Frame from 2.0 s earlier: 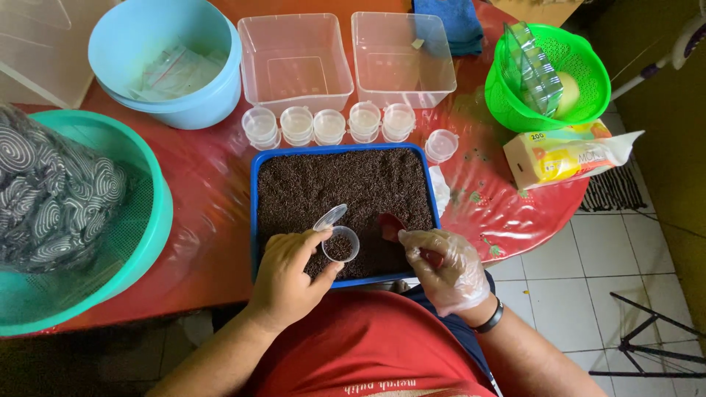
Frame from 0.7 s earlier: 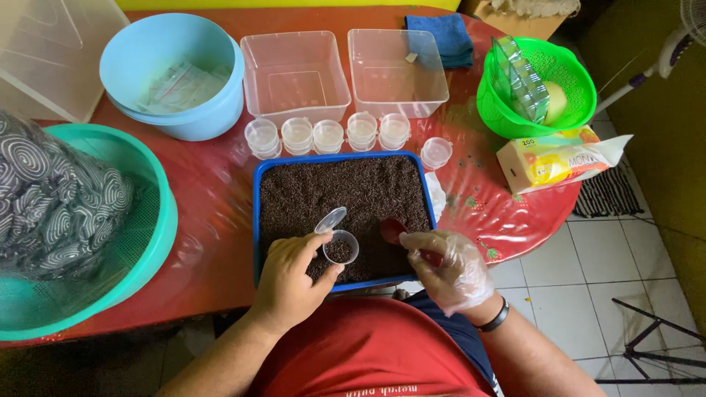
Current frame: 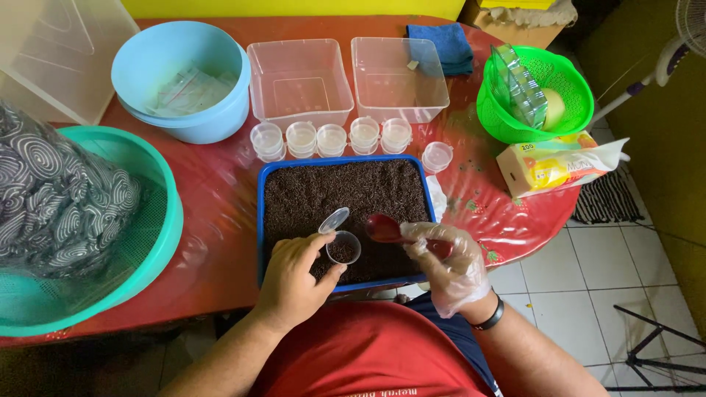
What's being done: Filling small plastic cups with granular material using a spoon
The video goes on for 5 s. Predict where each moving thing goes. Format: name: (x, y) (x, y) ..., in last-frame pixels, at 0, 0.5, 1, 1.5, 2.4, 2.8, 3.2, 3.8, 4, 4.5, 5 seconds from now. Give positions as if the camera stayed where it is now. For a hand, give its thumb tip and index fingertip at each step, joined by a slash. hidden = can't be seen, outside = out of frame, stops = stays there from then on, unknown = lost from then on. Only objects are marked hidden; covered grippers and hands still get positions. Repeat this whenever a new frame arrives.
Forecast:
dark red plastic spoon: (394, 232) (400, 243) (389, 249) (397, 240) (391, 238) (387, 244) (384, 238) (396, 226) (386, 234) (395, 232) (391, 243)
right hand: (408, 243)/(405, 233) (409, 254)/(406, 244) (398, 256)/(397, 248) (413, 247)/(409, 240) (400, 252)/(398, 248) (401, 249)/(395, 241) (406, 251)/(399, 241) (402, 245)/(401, 240) (394, 250)/(393, 246) (411, 238)/(405, 233) (409, 252)/(403, 244)

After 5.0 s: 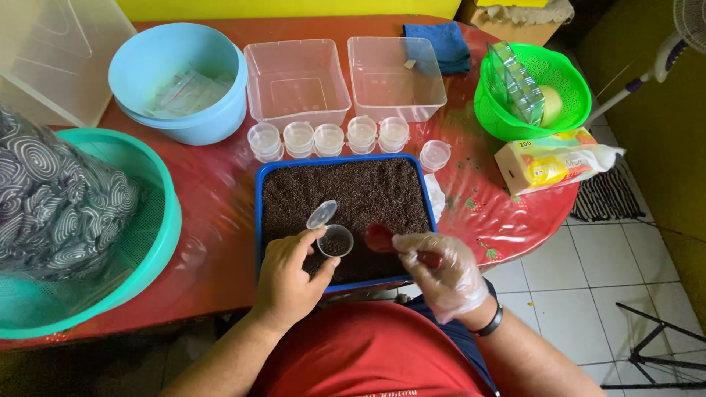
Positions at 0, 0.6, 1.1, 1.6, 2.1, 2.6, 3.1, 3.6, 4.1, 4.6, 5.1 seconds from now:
dark red plastic spoon: (389, 241) (399, 228) (386, 268) (397, 247) (395, 255) (409, 237) (403, 237) (368, 243) (401, 223) (399, 229) (382, 232)
right hand: (407, 250)/(401, 242) (409, 249)/(402, 238) (408, 288)/(397, 279) (412, 271)/(401, 260) (411, 277)/(401, 269) (416, 259)/(413, 248) (415, 249)/(413, 238) (387, 261)/(382, 255) (413, 243)/(405, 232) (415, 243)/(409, 231) (400, 256)/(392, 249)

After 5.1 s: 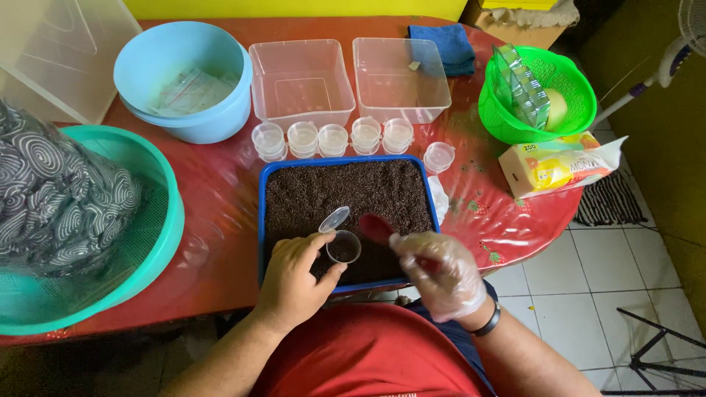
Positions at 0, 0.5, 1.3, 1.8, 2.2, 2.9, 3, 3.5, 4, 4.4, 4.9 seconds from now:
dark red plastic spoon: (386, 234) (396, 240) (404, 239) (394, 254) (398, 251) (404, 248) (402, 250) (397, 246) (400, 237) (394, 258) (400, 250)
right hand: (404, 258)/(396, 250) (409, 257)/(402, 246) (421, 253)/(417, 243) (407, 263)/(398, 254) (416, 257)/(409, 246) (421, 253)/(413, 243) (416, 256)/(408, 248) (414, 251)/(407, 241) (419, 253)/(416, 244) (406, 263)/(399, 255) (415, 256)/(410, 245)

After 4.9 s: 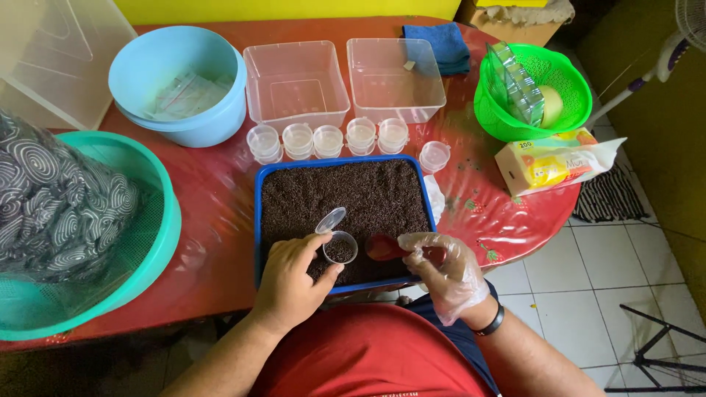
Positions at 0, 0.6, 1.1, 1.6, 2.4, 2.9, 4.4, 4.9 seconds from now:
dark red plastic spoon: (395, 249) (408, 236) (387, 241) (393, 237) (387, 253) (393, 244) (385, 239) (402, 240)
right hand: (410, 255)/(405, 244) (424, 245)/(419, 234) (400, 252)/(393, 239) (412, 251)/(406, 241) (401, 260)/(393, 251) (412, 248)/(404, 236) (411, 256)/(404, 246) (416, 246)/(410, 235)

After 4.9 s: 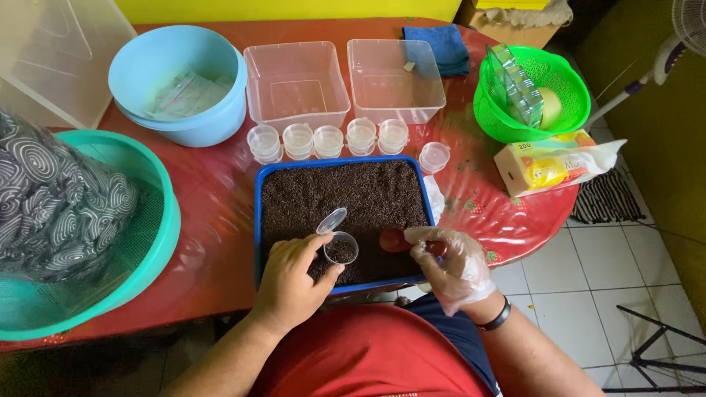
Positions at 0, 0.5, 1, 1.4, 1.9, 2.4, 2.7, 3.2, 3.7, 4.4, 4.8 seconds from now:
dark red plastic spoon: (403, 241) (392, 238) (381, 247) (400, 245) (385, 247) (390, 245) (384, 241) (407, 240) (395, 263) (390, 259) (377, 243)
right hand: (417, 248)/(411, 236) (406, 246)/(400, 234) (406, 266)/(398, 259) (416, 250)/(410, 240) (401, 254)/(396, 244) (410, 249)/(401, 238) (409, 261)/(401, 255) (426, 253)/(422, 242) (411, 266)/(409, 265) (407, 261)/(400, 251) (403, 263)/(398, 258)

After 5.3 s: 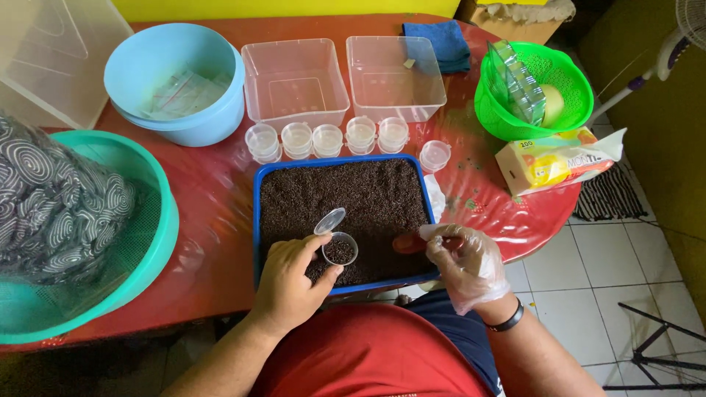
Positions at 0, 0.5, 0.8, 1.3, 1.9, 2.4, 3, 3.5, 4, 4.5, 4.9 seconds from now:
dark red plastic spoon: (417, 243) (398, 242) (392, 243) (380, 241) (395, 241) (389, 234) (406, 227) (391, 241) (381, 245) (392, 238) (399, 233)
right hand: (432, 242)/(423, 235) (413, 249)/(407, 238) (407, 250)/(400, 238) (407, 263)/(401, 255) (410, 252)/(400, 239) (412, 252)/(407, 240) (420, 241)/(414, 235) (404, 247)/(400, 239) (404, 258)/(396, 249) (405, 255)/(400, 244) (418, 245)/(410, 235)

